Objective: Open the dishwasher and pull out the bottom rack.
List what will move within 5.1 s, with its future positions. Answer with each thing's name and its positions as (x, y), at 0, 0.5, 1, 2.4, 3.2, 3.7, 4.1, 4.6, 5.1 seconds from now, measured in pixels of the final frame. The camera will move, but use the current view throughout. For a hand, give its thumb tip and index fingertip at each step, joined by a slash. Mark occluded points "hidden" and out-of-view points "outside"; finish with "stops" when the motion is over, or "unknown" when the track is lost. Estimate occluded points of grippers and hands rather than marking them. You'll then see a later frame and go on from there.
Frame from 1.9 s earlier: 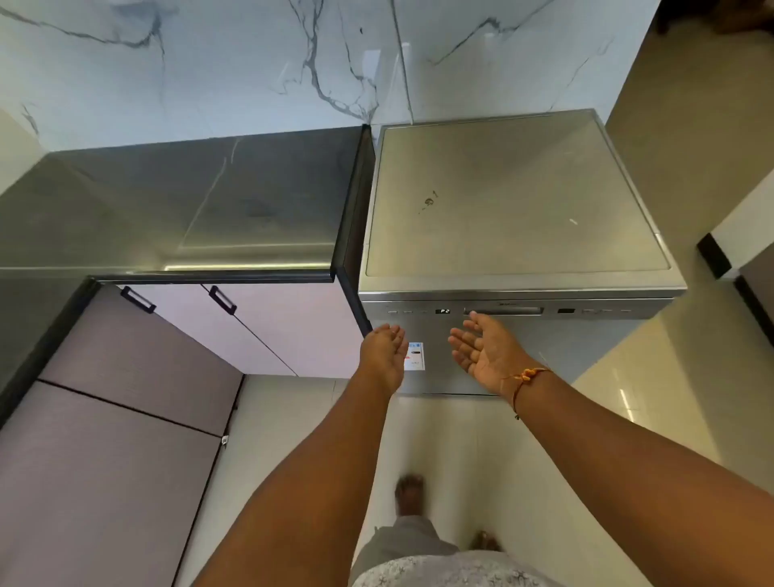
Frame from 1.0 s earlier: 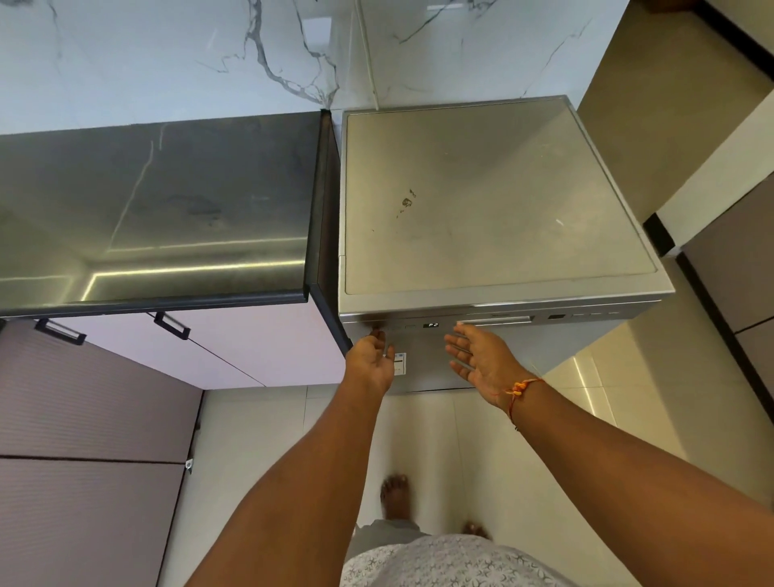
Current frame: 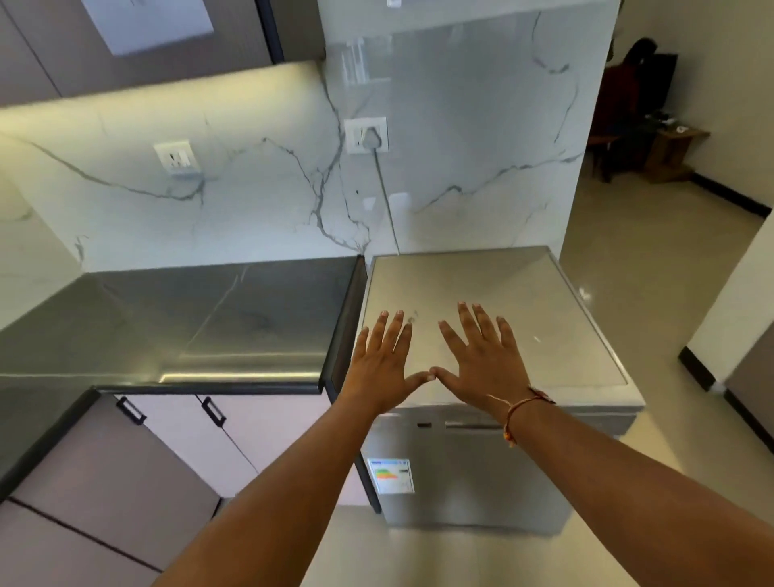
stainless steel dishwasher door: (478, 472) (478, 472) (478, 472) (478, 472) (486, 443) (486, 448) (488, 470) (485, 483) (496, 564)
left hand: (431, 373)/(406, 322) (373, 218)/(353, 188) (375, 157)/(357, 133) (475, 373)/(484, 384) (452, 405)/(462, 409) (454, 405)/(462, 416) (456, 459)/(460, 467) (462, 483)/(445, 446) outside/(456, 576)
right hand: (433, 365)/(447, 322) (384, 216)/(396, 185) (380, 182)/(392, 161) (497, 365)/(505, 359) (523, 401)/(500, 403) (521, 400)/(498, 411) (516, 451)/(516, 474) (493, 480)/(503, 447) outside/(519, 580)

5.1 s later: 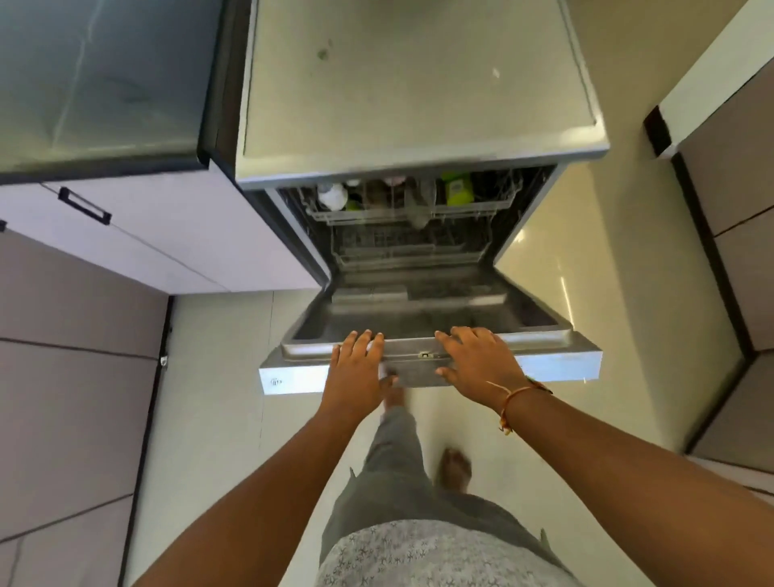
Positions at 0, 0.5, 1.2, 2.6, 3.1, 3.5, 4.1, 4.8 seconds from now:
stainless steel dishwasher door: (423, 321) (426, 357) (422, 363) (427, 409) stops
wire plate rack: (411, 246) (411, 246) (411, 246) (411, 246) (409, 229) (407, 246) (420, 302) (421, 320)
left hand: (400, 373)/(382, 335) (407, 470)/(390, 433) (400, 484)/(391, 462) (395, 268)/(390, 261) (395, 250)/(398, 246) (398, 290)/(403, 289) (406, 366)/(410, 364) (405, 397)/(409, 387)
right hand: (437, 367)/(440, 331) (435, 465)/(442, 432) (428, 480)/(438, 457) (429, 271)/(421, 275) (424, 282)/(418, 287) (426, 302)/(420, 299) (433, 367)/(428, 364) (433, 386)/(433, 394)

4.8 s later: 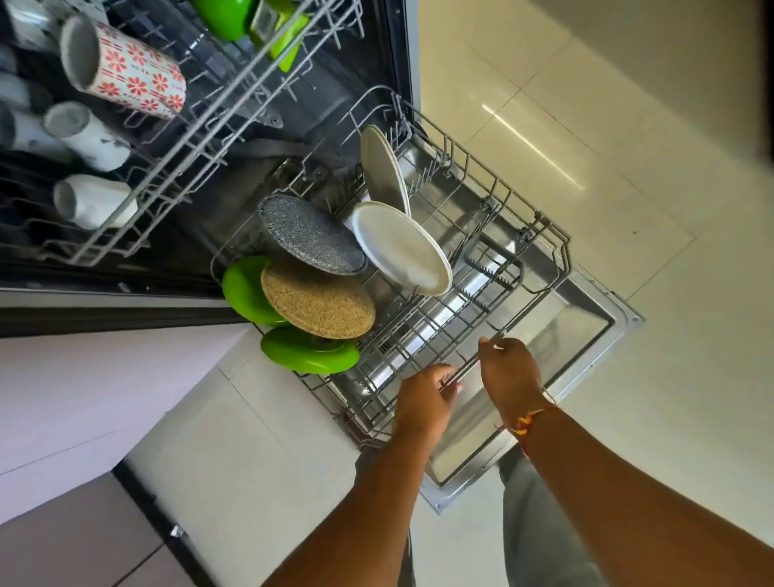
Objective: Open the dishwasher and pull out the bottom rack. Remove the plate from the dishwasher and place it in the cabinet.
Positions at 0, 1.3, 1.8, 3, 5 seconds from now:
pale pink cabinet door: (97, 393) (30, 377) (14, 438) (81, 436) (67, 454)
left hand: (458, 384)/(451, 364) outside outside outside (400, 177)/(398, 177)
right hand: (481, 339)/(487, 346) outside outside outside (430, 257)/(436, 265)

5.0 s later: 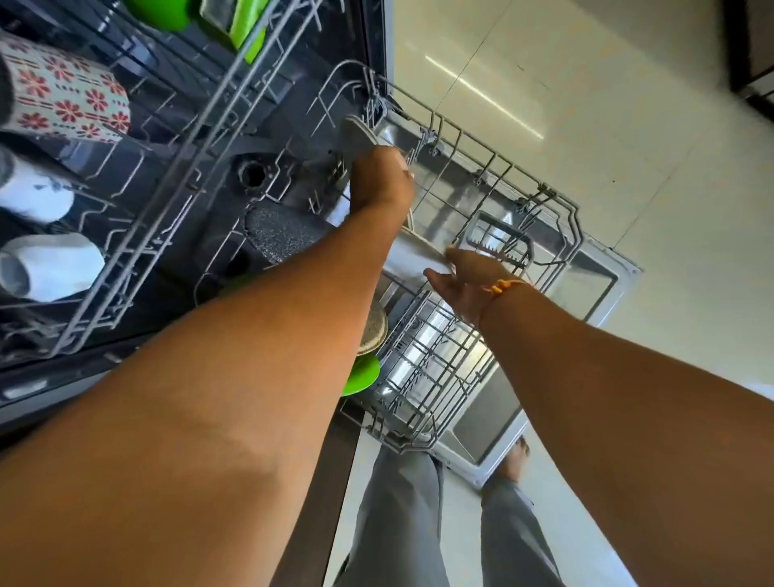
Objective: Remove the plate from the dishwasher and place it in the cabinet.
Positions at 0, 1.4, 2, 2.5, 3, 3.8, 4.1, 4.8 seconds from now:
white plate: (366, 155) outside outside outside outside outside outside outside
white plate: (411, 257) outside outside outside outside outside stops
left hand: (402, 171)/(397, 170) outside outside outside outside (3, 440)/outside (8, 440)/outside outside
right hand: (448, 254)/(451, 259) outside outside outside (40, 476)/(70, 454) (48, 439)/(24, 410) (59, 440)/(25, 413) outside

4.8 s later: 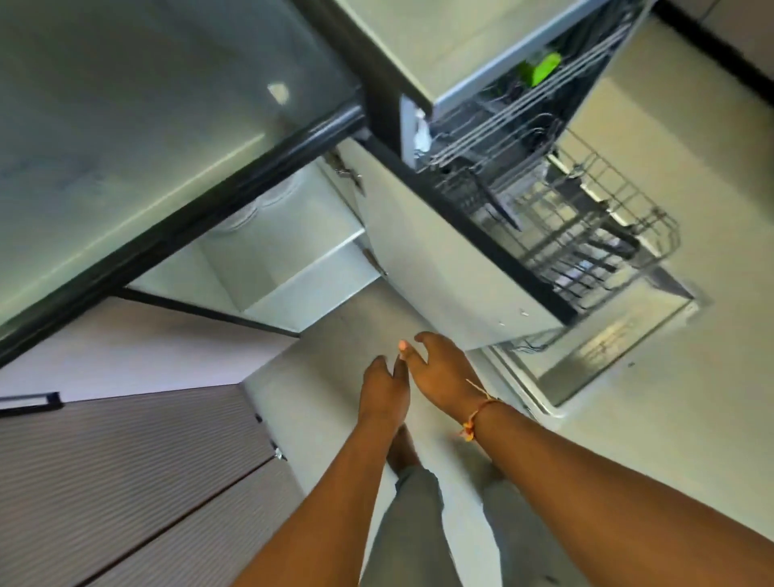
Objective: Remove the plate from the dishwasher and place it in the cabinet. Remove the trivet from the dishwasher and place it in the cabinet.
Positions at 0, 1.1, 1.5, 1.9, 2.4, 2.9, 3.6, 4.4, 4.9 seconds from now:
dark speckled round trivet: (496, 203) (496, 203) (496, 203) (495, 198) (520, 180) (658, 202) (518, 478) (276, 288) (265, 251)
tan speckled round trivet: (503, 243) (503, 243) (503, 243) (504, 240) (534, 232) (705, 268) (633, 474) (335, 262) (318, 233)
left hand: (402, 356)/(386, 356) (668, 235)/(626, 257) (538, 184)/(511, 200) (504, 186)/(480, 201) (526, 170)/(528, 178) (670, 204)/(655, 202) (500, 510)/(495, 501) (264, 327)/(273, 323) (269, 289)/(272, 291)
right hand: (402, 344)/(416, 337) (729, 266)/(693, 284) (589, 240)/(569, 259) (523, 250)/(515, 261) (547, 248)/(547, 250) (720, 294)/(728, 291) (661, 503)/(661, 499) (341, 287)/(339, 277) unknown

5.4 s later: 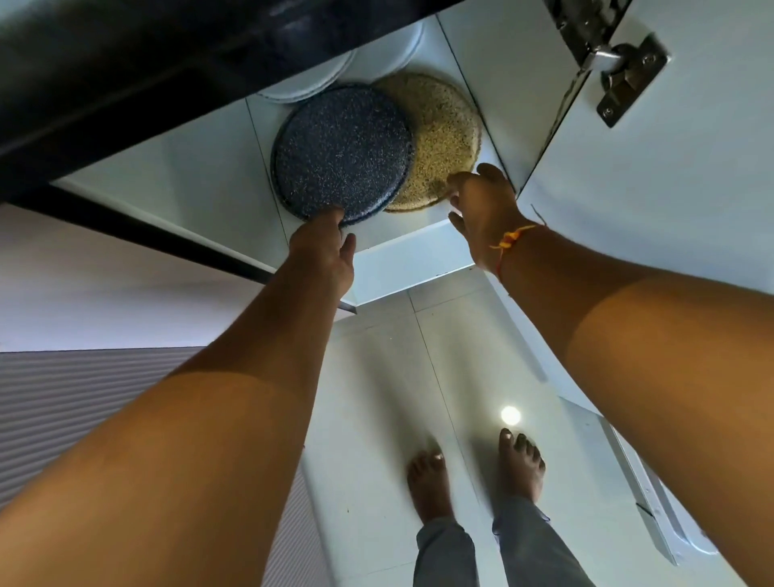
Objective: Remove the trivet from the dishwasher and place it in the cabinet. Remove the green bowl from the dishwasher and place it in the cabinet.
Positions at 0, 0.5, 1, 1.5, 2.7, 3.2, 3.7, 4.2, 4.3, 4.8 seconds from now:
shallow green bowl: (617, 222) (617, 222) (617, 222) (617, 222) (625, 234) (619, 235) outside outside outside outside
shallow green bowl: (687, 319) (687, 319) (687, 319) (687, 319) (687, 313) (686, 323) outside outside outside outside
left hand: (349, 210)/(339, 220) (402, 330)/(401, 336) outside unknown
right hand: (446, 185)/(458, 171) (452, 301)/(469, 277) outside unknown

